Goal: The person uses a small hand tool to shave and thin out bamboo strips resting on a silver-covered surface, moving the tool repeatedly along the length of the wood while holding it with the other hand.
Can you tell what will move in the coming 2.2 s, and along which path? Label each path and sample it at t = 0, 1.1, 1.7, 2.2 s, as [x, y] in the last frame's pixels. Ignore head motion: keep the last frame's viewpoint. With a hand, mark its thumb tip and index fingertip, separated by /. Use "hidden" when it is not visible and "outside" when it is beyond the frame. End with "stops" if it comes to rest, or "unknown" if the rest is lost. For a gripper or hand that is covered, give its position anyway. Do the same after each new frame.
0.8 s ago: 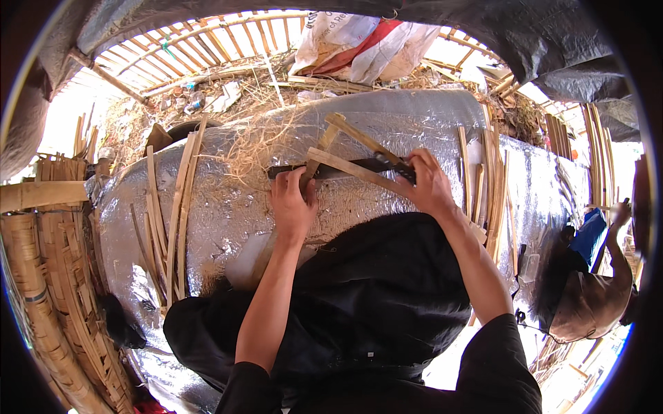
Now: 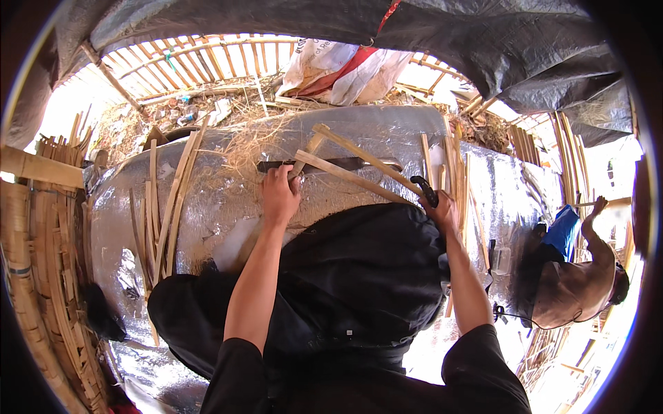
bamboo strip folded into a triangle: [347, 160] [329, 166] [327, 157] [326, 152]
small black-handled hand tool: [425, 190] [423, 199] [318, 174] [321, 176]
left hand: [296, 180]/[290, 168] [293, 172]/[284, 172] [297, 155]/[283, 176] [297, 154]/[297, 176]
right hand: [417, 201]/[431, 200] [423, 214]/[431, 213] [321, 186]/[330, 172] [326, 187]/[331, 176]

